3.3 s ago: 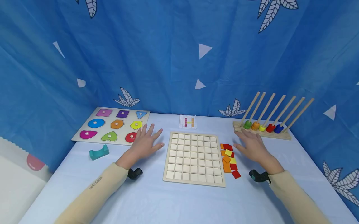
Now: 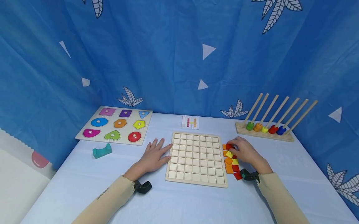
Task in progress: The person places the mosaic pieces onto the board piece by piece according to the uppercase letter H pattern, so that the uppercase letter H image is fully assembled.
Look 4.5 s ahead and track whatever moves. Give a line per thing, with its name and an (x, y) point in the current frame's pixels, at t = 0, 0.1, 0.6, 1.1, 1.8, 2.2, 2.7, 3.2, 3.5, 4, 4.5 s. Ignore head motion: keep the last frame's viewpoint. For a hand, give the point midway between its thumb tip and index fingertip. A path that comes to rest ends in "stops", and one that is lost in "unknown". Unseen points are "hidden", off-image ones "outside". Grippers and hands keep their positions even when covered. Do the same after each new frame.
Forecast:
red square mosaic tile: (229, 146) (229, 146) (221, 145) (209, 144) (196, 143) (193, 142) (191, 142) stops
right hand: (229, 148) (228, 148) (221, 147) (208, 147) (195, 144) (192, 143) stops

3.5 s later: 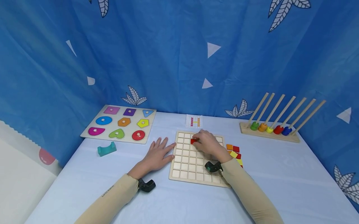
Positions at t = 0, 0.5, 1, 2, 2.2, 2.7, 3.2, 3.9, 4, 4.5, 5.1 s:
right hand: (193, 142) (192, 142) (193, 142) (227, 143) (232, 145) (237, 149) stops

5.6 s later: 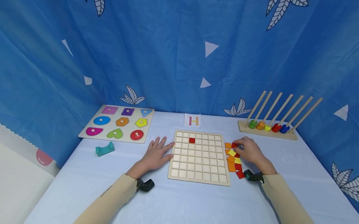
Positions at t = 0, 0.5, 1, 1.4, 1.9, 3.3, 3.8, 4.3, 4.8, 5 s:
red square mosaic tile: (234, 146) (234, 145) (222, 141) (212, 140) (202, 141) (192, 145) stops
right hand: (234, 147) (233, 147) (221, 143) (211, 142) (201, 143) (191, 147) stops

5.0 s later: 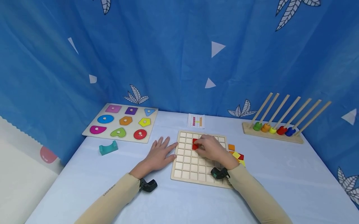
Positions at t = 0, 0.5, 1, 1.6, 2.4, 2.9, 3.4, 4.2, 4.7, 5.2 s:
right hand: (195, 149) (195, 148) (195, 148) (195, 148) (195, 148) (196, 149) (201, 145) (231, 148) (240, 154) (241, 155)

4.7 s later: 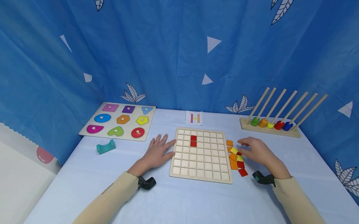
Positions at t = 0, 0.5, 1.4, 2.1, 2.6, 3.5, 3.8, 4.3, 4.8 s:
red square mosaic tile: (239, 154) (239, 154) (242, 149) (242, 148) (243, 148) (242, 148) (239, 147) (222, 148) (206, 148)
right hand: (238, 149) (239, 150) (239, 151) (242, 153) (243, 152) (242, 152) (239, 151) (222, 151) (206, 150)

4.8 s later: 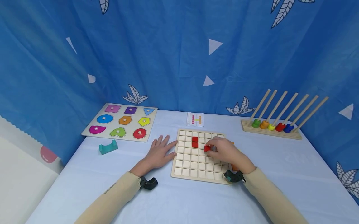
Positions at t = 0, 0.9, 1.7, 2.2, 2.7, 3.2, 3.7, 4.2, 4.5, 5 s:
red square mosaic tile: (207, 149) (197, 150) stops
right hand: (207, 151) (196, 152) (195, 152) (195, 153) (194, 153) (195, 153) (199, 150) (221, 147) (231, 152) (240, 162)

